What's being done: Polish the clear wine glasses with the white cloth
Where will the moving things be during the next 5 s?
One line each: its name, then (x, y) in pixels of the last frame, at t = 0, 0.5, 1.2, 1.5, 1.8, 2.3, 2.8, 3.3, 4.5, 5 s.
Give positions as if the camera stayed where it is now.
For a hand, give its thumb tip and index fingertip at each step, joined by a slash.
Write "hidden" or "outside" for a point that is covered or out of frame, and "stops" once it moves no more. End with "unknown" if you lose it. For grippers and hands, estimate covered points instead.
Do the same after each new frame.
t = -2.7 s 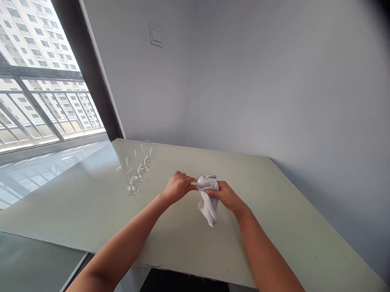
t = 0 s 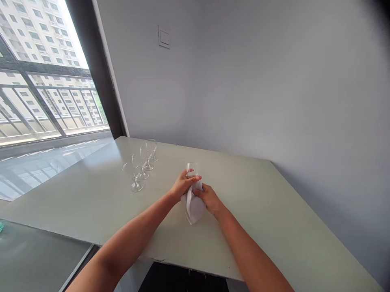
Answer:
white cloth: (194, 204) (190, 200) (195, 211) (195, 211) (195, 211) (195, 211) (191, 216) (197, 216) (199, 207) (200, 210)
clear wine glass: (193, 177) (183, 174) (186, 170) (211, 165) (253, 166) (256, 164) stops
clear wine glass: (133, 176) (133, 176) (133, 176) (133, 176) (133, 176) (133, 176) (133, 176) (131, 176) (194, 188) (193, 195)
right hand: (194, 189)/(192, 190) (195, 186)/(193, 179) (194, 181)/(194, 181) (208, 171)/(207, 170) (249, 169)/(249, 171) (252, 172)/(255, 170) (192, 201)/(191, 197) (195, 203)/(196, 200) (200, 203)/(196, 193) (199, 212)/(198, 206)

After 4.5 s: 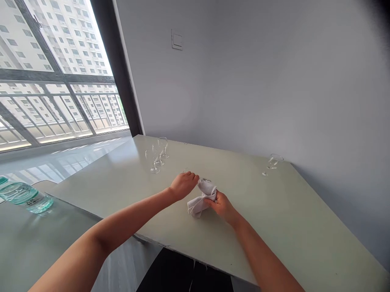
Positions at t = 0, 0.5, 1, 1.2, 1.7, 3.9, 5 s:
white cloth: (202, 200) (203, 202) (202, 208) (197, 213) (203, 211) (234, 207) (220, 199)
clear wine glass: (200, 183) (198, 189) (199, 188) (191, 195) (195, 190) (221, 180) (200, 171)
left hand: (194, 182)/(197, 183) (195, 193)/(193, 190) (197, 192)/(195, 188) (191, 197)/(181, 200) (192, 193)/(191, 189) (222, 181)/(220, 172) (206, 173)/(203, 166)
right hand: (206, 197)/(203, 188) (203, 205)/(203, 200) (205, 199)/(202, 195) (198, 210)/(199, 206) (201, 204)/(199, 199) (221, 184)/(210, 185) (219, 185)/(210, 186)

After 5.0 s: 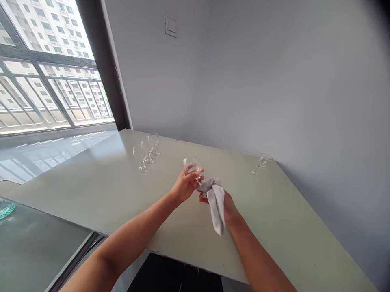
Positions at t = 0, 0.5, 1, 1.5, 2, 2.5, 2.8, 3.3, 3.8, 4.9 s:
white cloth: (215, 203) (187, 210) (187, 218) (187, 218) (187, 218) (187, 218) (187, 219) (201, 211) (211, 196) (194, 213)
clear wine glass: (194, 173) (185, 170) (190, 174) (247, 165) stops
clear wine glass: (142, 159) (142, 159) (142, 159) (142, 159) (142, 159) (142, 159) (142, 159) (140, 157) (193, 176) (190, 191)
left hand: (200, 174)/(196, 166) (196, 173)/(181, 162) (201, 180)/(191, 165) (203, 190)/(202, 179) (203, 191)/(202, 182) (188, 174)/(187, 170) (154, 170)/(148, 166) (148, 160)/(139, 154) (198, 182)/(194, 166) (193, 193)/(191, 193)
right hand: (213, 186)/(203, 187) (188, 205)/(191, 206) unknown

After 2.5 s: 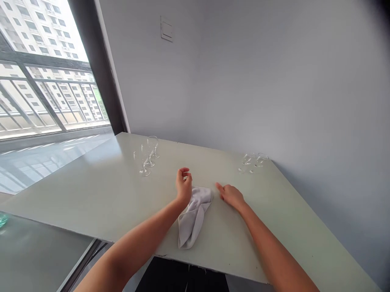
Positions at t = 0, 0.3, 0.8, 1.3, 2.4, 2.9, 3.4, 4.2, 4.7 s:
white cloth: (194, 217) (193, 220) (207, 212) (217, 197) (201, 215) (198, 209) (215, 180) (217, 210) (215, 212)
clear wine glass: (143, 164) (143, 164) (141, 161) (196, 178) (195, 193) (195, 191) (196, 178) (223, 178) (208, 179)
left hand: (191, 176)/(189, 172) (157, 173)/(150, 170) (150, 163)/(140, 158) (201, 183)/(196, 168) (197, 195)/(195, 194) (193, 193)/(190, 193) (191, 185)/(188, 189) (212, 188)/(215, 177) (213, 176)/(208, 169)
right hand: (218, 184)/(224, 196) (200, 199)/(208, 203) (210, 187)/(212, 185) (223, 181)/(222, 179) (200, 205)/(194, 200) (200, 202)/(193, 197) (210, 192)/(206, 179) (218, 184)/(208, 180) (208, 189)/(200, 192)

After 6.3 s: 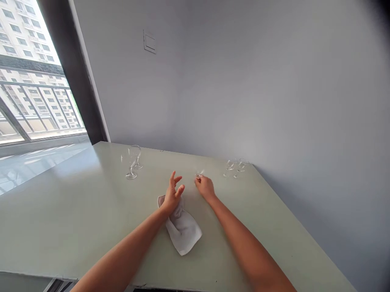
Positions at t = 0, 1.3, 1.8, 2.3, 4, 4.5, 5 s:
white cloth: (182, 227) (173, 222) (185, 211) (200, 197) (196, 212) (198, 205) (197, 203)
clear wine glass: (200, 173) (217, 167) stops
clear wine glass: (129, 166) (129, 166) (130, 167) (181, 184) (188, 194) (186, 200) (187, 193)
left hand: (183, 185)/(176, 172) (146, 172)/(136, 167) (138, 168)/(132, 165) (185, 191)/(180, 180) (184, 196)/(183, 195) (182, 200)/(180, 205) (187, 202)/(181, 207)
right hand: (196, 180)/(195, 184) (164, 231)/(167, 210) (191, 197)/(190, 208) (202, 194)/(200, 185) (198, 197)/(195, 198) (202, 205)/(200, 206) (193, 194)/(188, 191)

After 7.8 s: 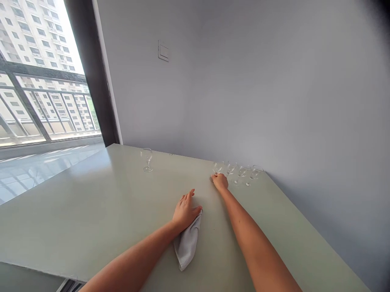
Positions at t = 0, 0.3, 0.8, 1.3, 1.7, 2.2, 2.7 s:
white cloth: (188, 241) (188, 241) (188, 241) (195, 234) (205, 232) (208, 224) (212, 214)
clear wine glass: (147, 159) (147, 159) (147, 159) (146, 162) (150, 160) (166, 167) (199, 196)
left hand: (198, 208)/(195, 191) (198, 207)/(194, 191) (167, 185)/(164, 181) (151, 169)/(142, 165) (155, 164)/(145, 161) (169, 172)/(169, 171) (191, 200)/(191, 202)
right hand: (213, 176)/(213, 179) (214, 177)/(215, 176) (199, 201)/(198, 203) (201, 207)/(202, 208) (205, 205)/(205, 205) (211, 201)/(210, 203) (210, 204)/(205, 194)

